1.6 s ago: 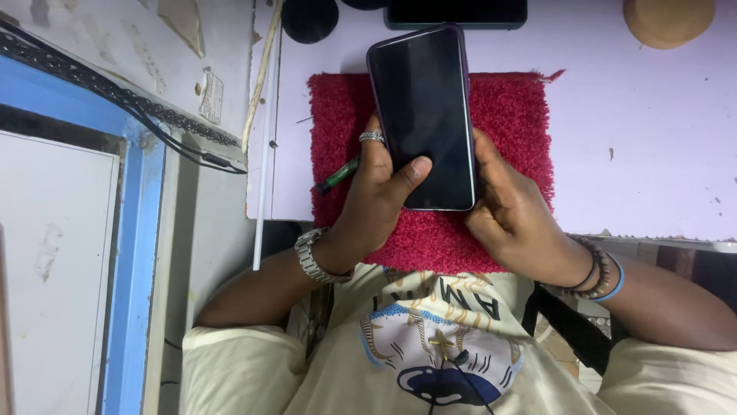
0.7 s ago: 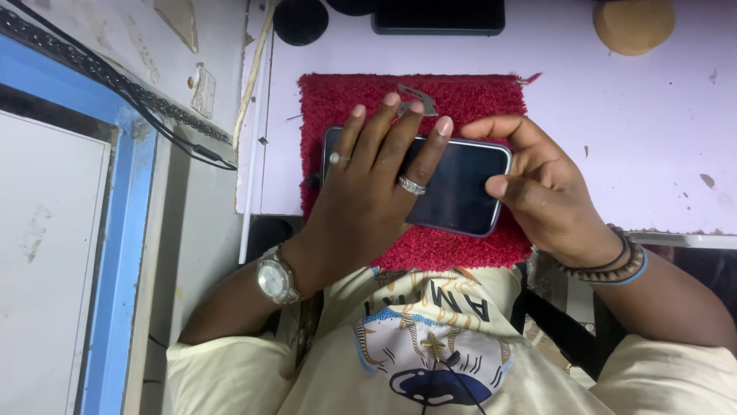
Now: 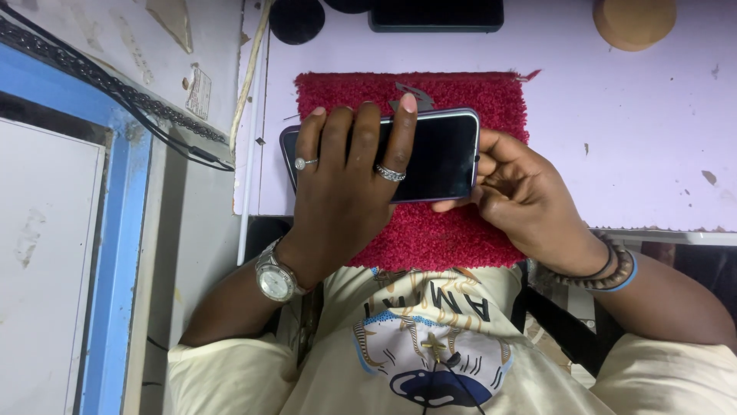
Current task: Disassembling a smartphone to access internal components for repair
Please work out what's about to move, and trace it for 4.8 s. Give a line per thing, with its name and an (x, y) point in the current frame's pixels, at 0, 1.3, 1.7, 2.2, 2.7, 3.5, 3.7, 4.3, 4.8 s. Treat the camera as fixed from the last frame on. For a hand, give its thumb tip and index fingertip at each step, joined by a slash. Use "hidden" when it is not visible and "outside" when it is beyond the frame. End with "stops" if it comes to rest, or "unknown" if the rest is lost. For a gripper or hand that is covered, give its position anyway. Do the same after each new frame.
mint green smartphone: (382, 157) (417, 198) (417, 200) (427, 216) (292, 159) (396, 199) (420, 269) (438, 258) (435, 130)
purple phone case: (382, 159) (417, 188) (421, 192) (475, 222) (445, 169) (524, 87) stops
left hand: (376, 152)/(408, 102) (440, 197)/(441, 144) (474, 264)/(449, 150) (443, 279)/(442, 160) (230, 212)/(328, 105) (362, 140)/(441, 172) (459, 214)/(473, 253) (399, 206)/(460, 197) (421, 166)/(407, 134)
right hand: (471, 197)/(451, 139) (526, 163)/(471, 152) (487, 200)/(464, 147) (481, 227)/(471, 153) (510, 160)/(492, 116) (592, 94)/(608, 33) (499, 182)/(451, 194) (485, 230)/(473, 156) (436, 219)/(445, 219)

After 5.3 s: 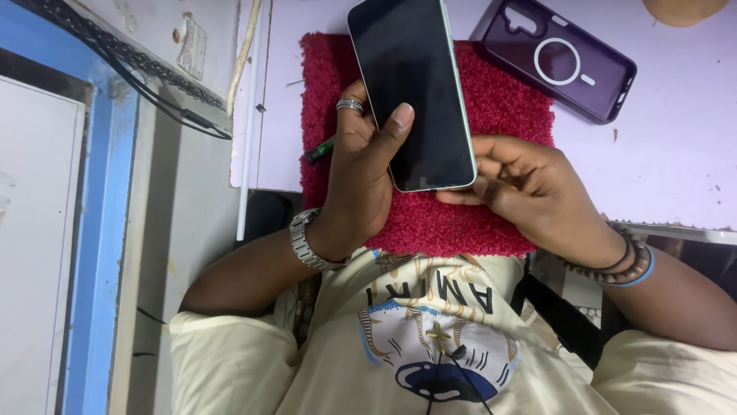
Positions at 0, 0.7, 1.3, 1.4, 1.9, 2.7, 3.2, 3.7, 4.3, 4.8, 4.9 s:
mint green smartphone: (412, 92) (418, 103) (421, 105) (421, 105) (422, 108) (419, 111) (415, 107) stops
left hand: (403, 112)/(388, 75) (381, 102)/(398, 97) (388, 101)/(401, 100) (388, 101)/(400, 101) (387, 105)/(401, 103) (387, 113)/(399, 88) (386, 105)/(396, 80) (383, 114)/(384, 88) (378, 121)/(372, 93) (383, 133)/(375, 103) (383, 129)/(377, 95)
right hand: (472, 184)/(438, 158) (476, 200)/(433, 175) (469, 201)/(432, 171) (466, 201)/(433, 172) (465, 196)/(432, 172) (470, 208)/(438, 188) (456, 218)/(433, 184) (459, 218)/(431, 188) (464, 223)/(432, 185) (470, 222)/(443, 185) (470, 223)/(444, 186)

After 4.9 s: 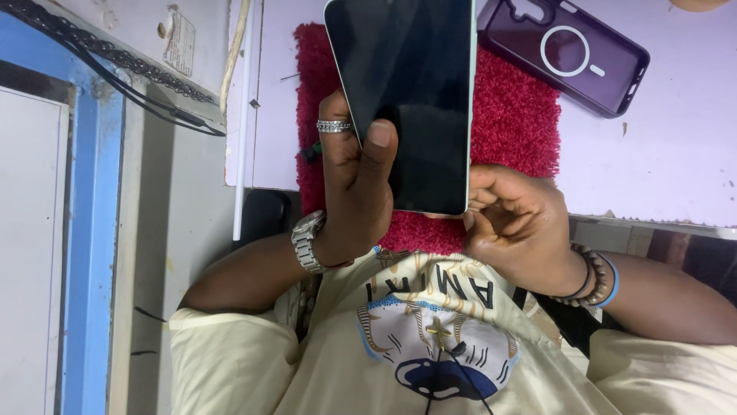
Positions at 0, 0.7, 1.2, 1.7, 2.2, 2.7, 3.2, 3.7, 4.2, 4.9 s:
mint green smartphone: (409, 101) (418, 94) (389, 83) (402, 81) (404, 87) (436, 76) (405, 154) (380, 134) (384, 137) (394, 136)
left hand: (380, 127)/(374, 91) (388, 116)/(382, 78) (354, 76)/(368, 61) (369, 81)/(378, 63) (368, 98)/(365, 62) (418, 146)/(308, 55) (435, 161)/(437, 83) (387, 112)/(410, 60) (410, 102)/(423, 66) (414, 99)/(431, 70)
right hand: (472, 222)/(445, 185) (472, 218)/(446, 179) (501, 180)/(489, 130) (454, 183)/(426, 151) (473, 182)/(446, 138) (534, 147)/(496, 118) (514, 152)/(475, 150) (480, 171)/(456, 148) (496, 186)/(469, 149) (501, 179)/(481, 150)

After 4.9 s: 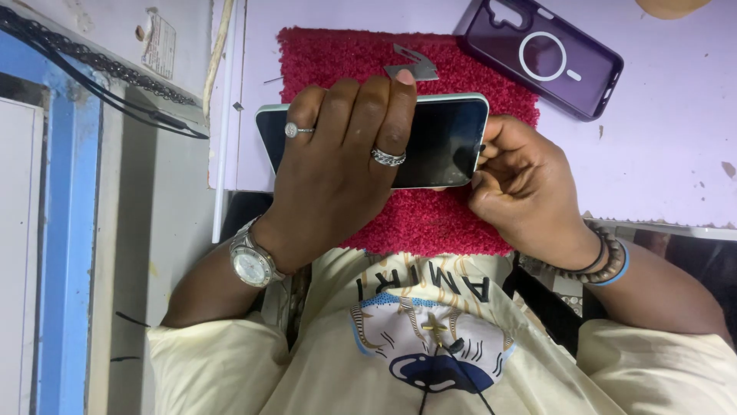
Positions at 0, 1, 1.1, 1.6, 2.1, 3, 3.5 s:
mint green smartphone: (374, 142) (379, 142) (379, 140) (380, 142) (379, 150) (398, 142) (389, 88)
left hand: (393, 106)/(407, 79) (401, 98)/(409, 85) (393, 110)/(414, 78) (391, 114)/(414, 82) (388, 119)/(417, 95) (407, 132)/(450, 106) (438, 180)/(405, 131)
right hand: (480, 183)/(460, 155) (489, 184)/(468, 153) (489, 182)/(467, 152) (488, 181)/(470, 157) (501, 154)/(472, 126) (521, 180)/(479, 143) (462, 191)/(460, 154)

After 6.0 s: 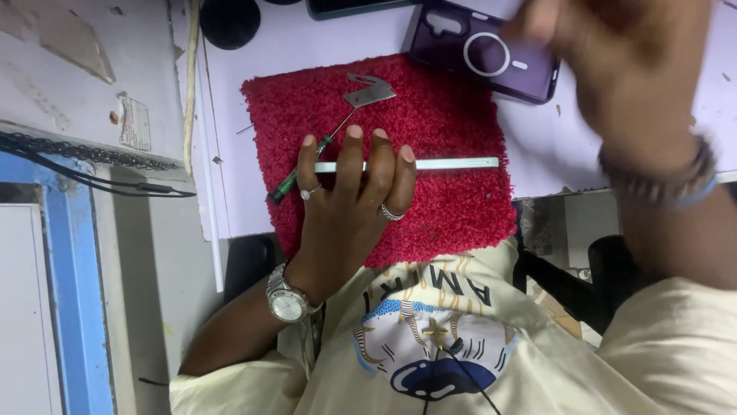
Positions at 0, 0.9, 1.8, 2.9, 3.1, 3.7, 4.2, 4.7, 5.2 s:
mint green smartphone: (405, 166) (405, 165) (406, 164) (405, 157) (405, 156) (404, 157) (406, 157) (410, 156) (413, 145)
SIM card tray: (481, 163) (484, 156) (481, 156) hidden hidden (479, 142) (479, 142) (495, 127) (597, 66)
left hand: (391, 152)/(405, 151) (395, 156)/(405, 149) (392, 155)/(406, 147) (391, 152)/(410, 141) (395, 151)/(409, 138) (392, 151)/(407, 132) (390, 151)/(408, 131) (390, 151)/(410, 129) (379, 185)/(371, 118)

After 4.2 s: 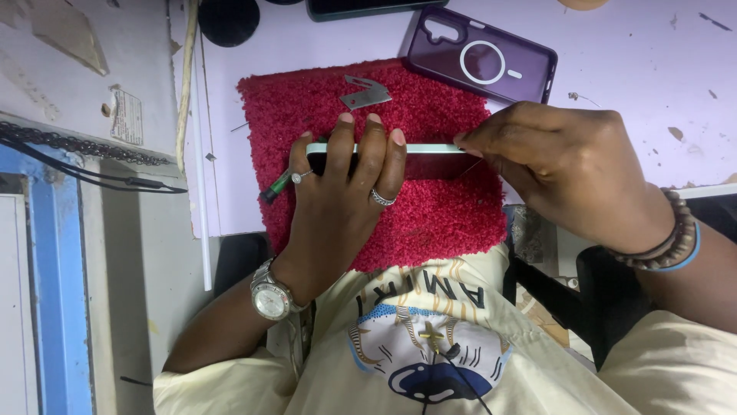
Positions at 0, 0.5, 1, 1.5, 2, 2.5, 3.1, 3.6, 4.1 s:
mint green smartphone: (395, 159) (399, 159) (401, 147) (421, 132) (411, 125) (410, 122) (422, 123) (438, 136) (441, 141)
SIM card tray: (464, 146) (480, 132) (585, 77) (578, 85) stops
left hand: (379, 153)/(396, 133) (380, 153)/(399, 131) (368, 186)/(359, 119) (434, 221)/(395, 137) (436, 220)/(378, 118) (426, 220)/(358, 123) (434, 219)/(369, 112) (438, 215)/(380, 129) (438, 212)/(382, 133)
right hand: (479, 150)/(462, 144) (492, 121)/(481, 112) (595, 49)/(583, 59) (473, 178)/(458, 148) (435, 198)/(422, 145) (440, 190)/(424, 141) (453, 162)/(450, 101) (473, 163)/(490, 89) (486, 153)/(496, 102)

